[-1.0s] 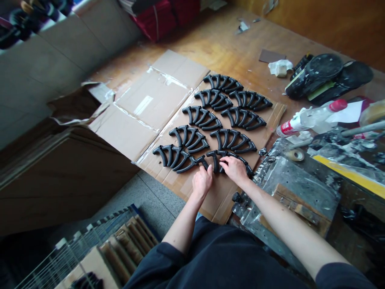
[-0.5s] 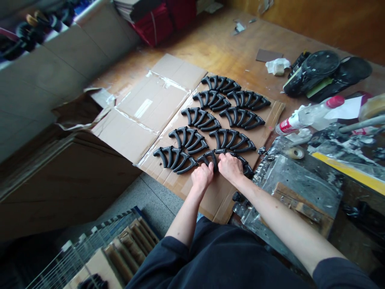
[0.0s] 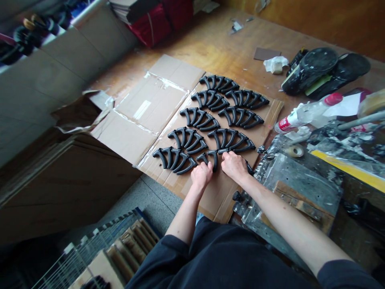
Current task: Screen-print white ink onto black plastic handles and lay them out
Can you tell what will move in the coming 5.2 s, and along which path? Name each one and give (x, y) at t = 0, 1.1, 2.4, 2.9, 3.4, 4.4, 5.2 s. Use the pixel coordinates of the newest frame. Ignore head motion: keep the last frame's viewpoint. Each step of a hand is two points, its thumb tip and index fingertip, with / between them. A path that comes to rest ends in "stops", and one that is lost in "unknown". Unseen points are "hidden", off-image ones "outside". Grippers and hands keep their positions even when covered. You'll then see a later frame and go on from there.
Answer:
white tissue: hidden hidden hidden (379, 145) outside (379, 280) (352, 258)
black plastic handle: (203, 160) (211, 157) hidden hidden hidden (217, 163) (217, 163)
left hand: (209, 163)/(205, 168) (223, 164)/(209, 166) unknown
right hand: (227, 161)/(224, 159) (267, 178)/(260, 176) outside/(380, 186) (384, 151)/(377, 152) outside outside (379, 268)/(368, 250)

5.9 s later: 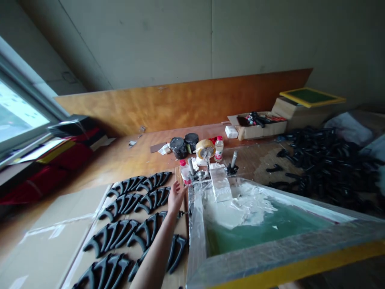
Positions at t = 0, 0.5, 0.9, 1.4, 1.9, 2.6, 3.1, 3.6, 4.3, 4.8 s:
white tissue: (249, 255) (255, 254) (260, 254) (250, 254) (254, 252) (257, 257) (256, 258) (255, 258) (214, 262) (221, 264)
clear plastic bottle with red cap: (185, 173) (195, 194) (206, 221) (229, 277) (238, 285) (169, 231) (184, 171) stops
black plastic handle: hidden hidden (223, 280) (223, 280) (223, 280) (223, 280) (223, 280) (223, 280) outside outside

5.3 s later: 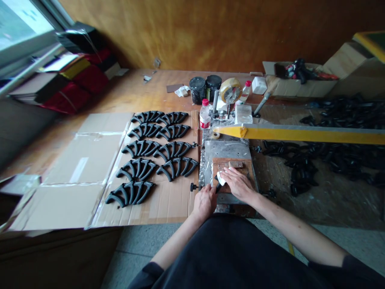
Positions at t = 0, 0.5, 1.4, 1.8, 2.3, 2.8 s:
white tissue: (221, 177) (231, 173) (269, 139) (253, 119) stops
black plastic handle: (217, 187) (217, 184) (270, 184) (287, 170) hidden hidden
heap of black plastic handles: (356, 131) (356, 131) (356, 131) (356, 131) (352, 136) (341, 144)
left hand: (215, 195)/(215, 195) (213, 193)/(213, 189) (260, 190)/(261, 187) (277, 176)/(273, 176) unknown
right hand: (227, 180)/(218, 175) (235, 171)/(230, 166) (281, 130)/(275, 128) (312, 132)/(307, 128) (357, 154)/(357, 153) (356, 154)/(350, 153)

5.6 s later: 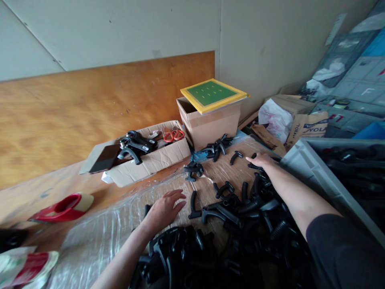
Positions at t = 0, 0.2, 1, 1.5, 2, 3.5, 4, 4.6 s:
bunch of black plastic handles: (218, 146) (218, 146) (218, 147) (203, 176) (180, 175) hidden hidden hidden
heap of black plastic handles: (229, 241) (229, 241) (222, 224) (222, 224) (222, 224) (224, 262) (219, 266) outside
left hand: (184, 201)/(186, 200) (196, 192)/(198, 190) (218, 158)/(212, 146) (199, 195)/(202, 179) (181, 180)/(178, 171) (261, 197)/(255, 189) (282, 218)/(275, 200) (224, 246)/(221, 240)
right hand: (247, 157)/(251, 156) (232, 173)/(238, 169) (224, 147)/(221, 140) (214, 177)/(201, 171) unknown

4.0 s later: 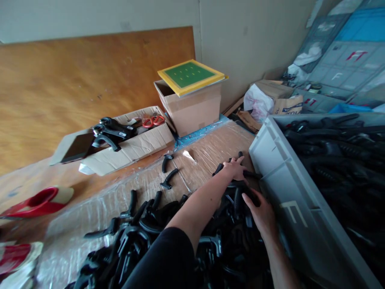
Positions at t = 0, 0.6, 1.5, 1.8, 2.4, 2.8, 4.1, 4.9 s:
black plastic handle: (253, 175) (253, 175) (224, 184) (238, 207) (240, 233) (224, 249) hidden hidden
heap of black plastic handles: (205, 233) (181, 284) outside outside (161, 284) outside outside outside
left hand: (251, 185)/(248, 172) (201, 212)/(200, 208) outside outside outside unknown
right hand: (243, 195)/(247, 190) (201, 219)/(203, 212) (218, 207)/(221, 196) (232, 246)/(240, 235) (233, 285)/(242, 266) outside outside/(150, 284) unknown

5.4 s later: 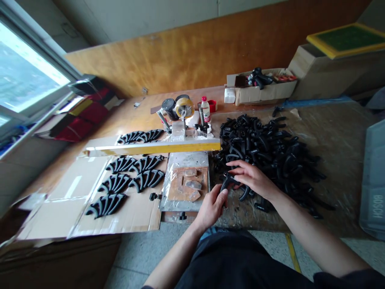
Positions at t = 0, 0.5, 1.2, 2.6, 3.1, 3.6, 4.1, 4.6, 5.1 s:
screen-printing frame with yellow edge: (165, 146) (165, 146) (165, 146) (165, 146) (165, 146) (165, 146) (165, 146) (165, 146) (195, 180)
black plastic handle: (226, 183) (194, 185) (188, 188) (190, 181) (189, 181) (189, 177) (189, 168) (179, 180) hidden
right hand: (234, 178)/(225, 165) (203, 186)/(196, 177) (193, 192)/(192, 184) (195, 183)/(193, 177) (195, 183)/(193, 177) (194, 176)/(192, 171) (187, 175)/(187, 167) (178, 184)/(175, 176) (205, 153)/(206, 147)

